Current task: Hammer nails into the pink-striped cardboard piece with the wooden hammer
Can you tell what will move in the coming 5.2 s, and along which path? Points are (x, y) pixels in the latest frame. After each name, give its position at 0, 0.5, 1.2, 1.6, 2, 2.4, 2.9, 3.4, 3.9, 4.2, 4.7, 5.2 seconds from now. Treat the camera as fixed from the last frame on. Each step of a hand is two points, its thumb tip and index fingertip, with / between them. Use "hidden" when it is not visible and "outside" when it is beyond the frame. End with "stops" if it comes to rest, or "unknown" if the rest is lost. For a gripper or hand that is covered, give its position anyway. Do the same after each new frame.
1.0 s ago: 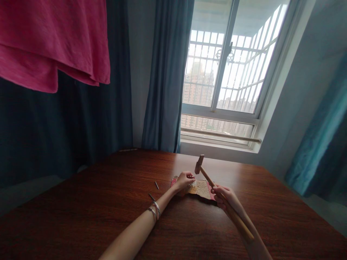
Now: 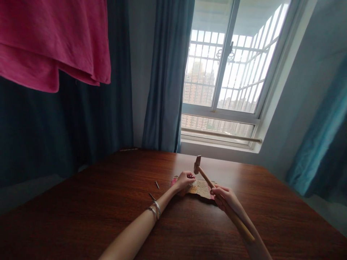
wooden-handled hammer: (217, 193) (217, 193) (216, 193) (216, 194) (216, 193) (219, 192) (231, 195) (232, 200) stops
left hand: (196, 180)/(195, 179) (195, 180)/(194, 180) (195, 180)/(194, 180) (195, 180)/(194, 180) (195, 180)/(194, 180) (195, 180)/(194, 180) (195, 180)/(194, 179) (195, 181)/(195, 177) (193, 181)/(195, 173) (193, 180)/(195, 174) (193, 180)/(196, 175) (195, 170)/(195, 166)
right hand: (213, 189)/(212, 194) (212, 189)/(212, 194) (212, 189)/(211, 194) (212, 189)/(211, 194) (213, 189)/(211, 193) (215, 188)/(214, 192) (227, 191)/(225, 189) (229, 195)/(227, 190) (228, 196)/(227, 194) (228, 197)/(227, 195) (228, 197)/(227, 197) (229, 197)/(230, 197)

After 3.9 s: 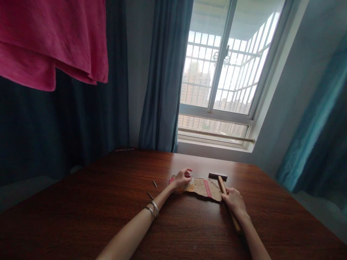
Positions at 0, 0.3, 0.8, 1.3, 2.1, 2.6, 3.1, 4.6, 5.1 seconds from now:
steel nail: (155, 184) (155, 184) (155, 184) (155, 184) (155, 185) (157, 185) (181, 181) (195, 178) (195, 178)
left hand: (190, 179)/(193, 172) (190, 179)/(193, 173) (191, 179)/(193, 173) (192, 169)/(193, 165) (154, 185)/(154, 183) (156, 186)/(157, 185) (182, 184)/(182, 185) (183, 164)/(186, 166) (186, 167)/(189, 168)
right hand: (224, 194)/(223, 191) (224, 194)/(223, 192) (224, 194)/(223, 194) (225, 194)/(225, 194) (227, 195)/(226, 195) (228, 193)/(228, 195) (208, 186)/(206, 185) (196, 175)/(194, 175) (196, 176)/(194, 176)

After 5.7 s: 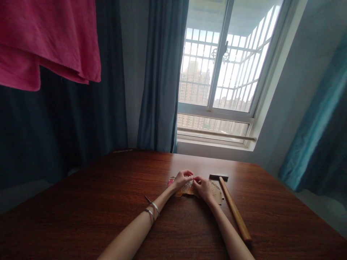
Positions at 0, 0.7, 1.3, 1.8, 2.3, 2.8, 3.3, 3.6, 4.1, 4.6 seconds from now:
wooden-handled hammer: (231, 202) (231, 202) (230, 201) (230, 199) (223, 193) (216, 197) stops
right hand: (195, 180)/(192, 180) (195, 182)/(193, 181) (225, 189)/(229, 184) (225, 188)/(225, 185) (214, 179)/(211, 173) (205, 182)/(202, 175) stops

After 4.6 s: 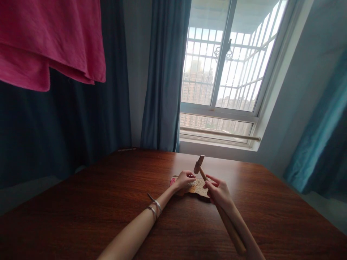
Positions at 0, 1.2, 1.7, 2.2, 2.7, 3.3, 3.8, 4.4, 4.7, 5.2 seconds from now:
wooden-handled hammer: (216, 197) (218, 197) (232, 196) (233, 199) stops
steel nail: (151, 197) (151, 197) (151, 197) (151, 197) (151, 197) (151, 197) (151, 197) (153, 196) (169, 189) (192, 192)
left hand: (196, 179)/(196, 179) (196, 179)/(195, 179) (196, 180)/(196, 179) (195, 179)/(196, 179) (196, 179)/(196, 177) (190, 164)/(192, 166) (155, 189)/(157, 189) (149, 195)/(149, 199) (167, 189)/(167, 191) (193, 195)/(193, 197)
right hand: (205, 181)/(204, 175) (207, 180)/(207, 175) (228, 187)/(227, 180) (228, 189)/(228, 184) (228, 190)/(229, 189) (230, 187)/(229, 186) (227, 185)/(225, 183) (224, 185)/(223, 183) (215, 183)/(212, 182) (194, 192)/(191, 191)

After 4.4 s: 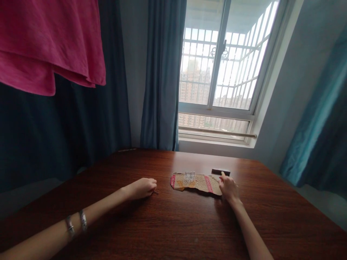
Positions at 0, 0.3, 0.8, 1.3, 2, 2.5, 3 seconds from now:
steel nail: (155, 191) (169, 184) (191, 186) (200, 175) (196, 174) (195, 176) (196, 177)
left hand: (151, 191)/(151, 194) (168, 185)/(168, 186) (192, 189)/(192, 191) (182, 164)/(183, 165) (187, 161)/(191, 165) (195, 171)/(195, 170) (196, 175)/(196, 173)
right hand: (221, 180)/(220, 177) (212, 178)/(210, 177) (193, 186)/(190, 186) (201, 173)/(200, 173) (197, 173)/(195, 172) (196, 175)/(194, 175) (196, 176)/(194, 177)

